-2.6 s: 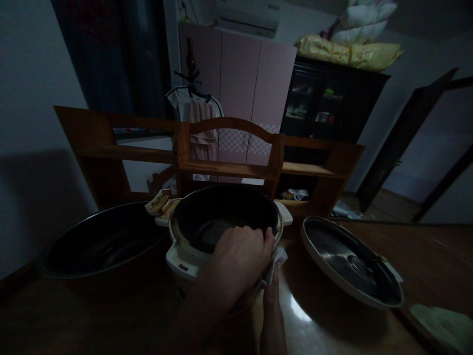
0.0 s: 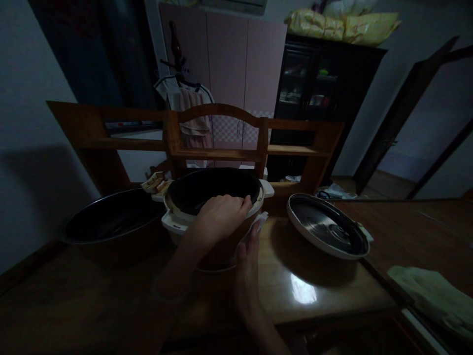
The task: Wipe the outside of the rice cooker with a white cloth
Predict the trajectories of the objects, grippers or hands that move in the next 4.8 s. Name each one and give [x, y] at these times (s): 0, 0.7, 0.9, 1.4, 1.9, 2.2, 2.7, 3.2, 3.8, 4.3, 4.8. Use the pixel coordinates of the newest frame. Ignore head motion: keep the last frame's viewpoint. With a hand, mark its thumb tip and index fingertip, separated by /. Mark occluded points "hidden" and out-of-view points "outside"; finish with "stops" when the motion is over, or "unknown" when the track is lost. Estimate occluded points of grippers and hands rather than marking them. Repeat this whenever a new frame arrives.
white cloth: [258, 222] [252, 228] [251, 233] [253, 246] [240, 261] [238, 263] [260, 233] [252, 239] [239, 260] hidden hidden
right hand: [242, 245]/[259, 224] [224, 257]/[245, 230] [222, 262]/[244, 235] [239, 258]/[255, 242] [227, 272]/[241, 259] [240, 266]/[249, 252] [263, 225]/[253, 217] [241, 238]/[244, 230] [227, 265]/[232, 253] unknown

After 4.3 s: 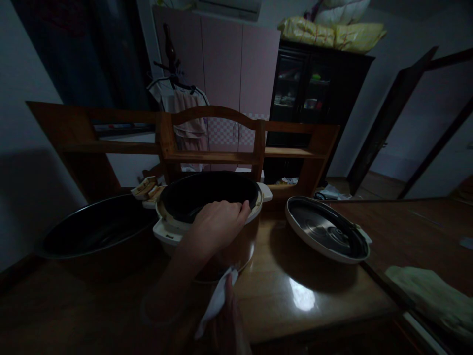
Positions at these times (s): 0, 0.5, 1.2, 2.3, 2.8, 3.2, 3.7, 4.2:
white cloth: hidden hidden [233, 255] [266, 267] [251, 252] [249, 254] [245, 257] [228, 267]

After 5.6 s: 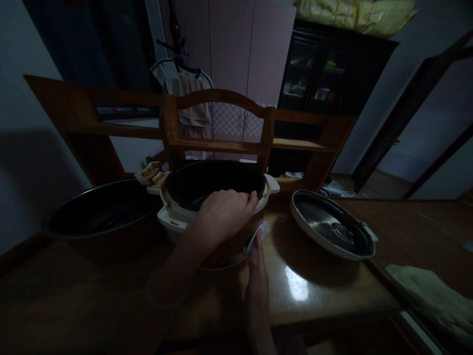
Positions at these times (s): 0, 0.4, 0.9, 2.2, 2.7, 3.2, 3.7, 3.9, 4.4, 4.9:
white cloth: [258, 234] [282, 221] [266, 218] [264, 220] [259, 231] [269, 229] [264, 225] [261, 232] [268, 217] [267, 219]
right hand: [255, 248]/[260, 230] [285, 232]/[288, 214] [257, 238]/[265, 217] [259, 238]/[264, 217] [250, 250]/[259, 230] [268, 237]/[275, 220] [251, 242]/[264, 223] [244, 251]/[261, 232] [257, 229]/[265, 213] [256, 229]/[267, 214]

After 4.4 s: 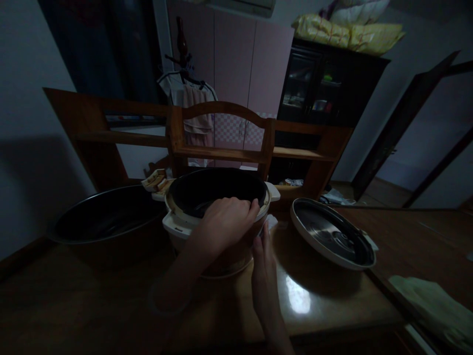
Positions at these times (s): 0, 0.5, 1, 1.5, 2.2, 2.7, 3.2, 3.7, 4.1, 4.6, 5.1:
white cloth: [269, 224] [268, 226] [264, 237] [260, 243] [269, 219] [265, 233] [261, 241] [258, 249] [258, 250] [262, 241] [262, 236]
right hand: [258, 236]/[266, 220] [257, 236]/[268, 221] [252, 247]/[265, 234] [245, 258]/[260, 241] [259, 234]/[270, 217] [253, 245]/[267, 230] unknown

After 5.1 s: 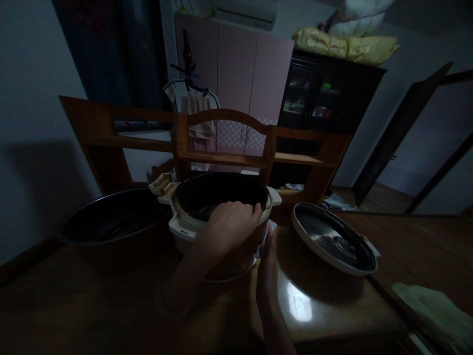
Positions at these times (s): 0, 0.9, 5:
white cloth: [264, 240] [264, 229] [263, 246]

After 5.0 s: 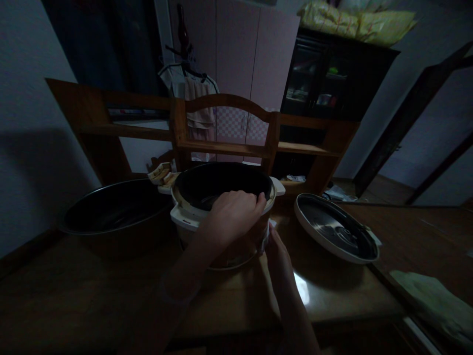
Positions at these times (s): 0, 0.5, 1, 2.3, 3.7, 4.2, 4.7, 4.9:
white cloth: [266, 236] [271, 222] [274, 217] [265, 239] hidden [259, 249] [279, 251] [279, 254]
right hand: [273, 231]/[269, 220] [276, 225]/[275, 210] [278, 220]/[277, 203] [269, 236]/[269, 224] unknown

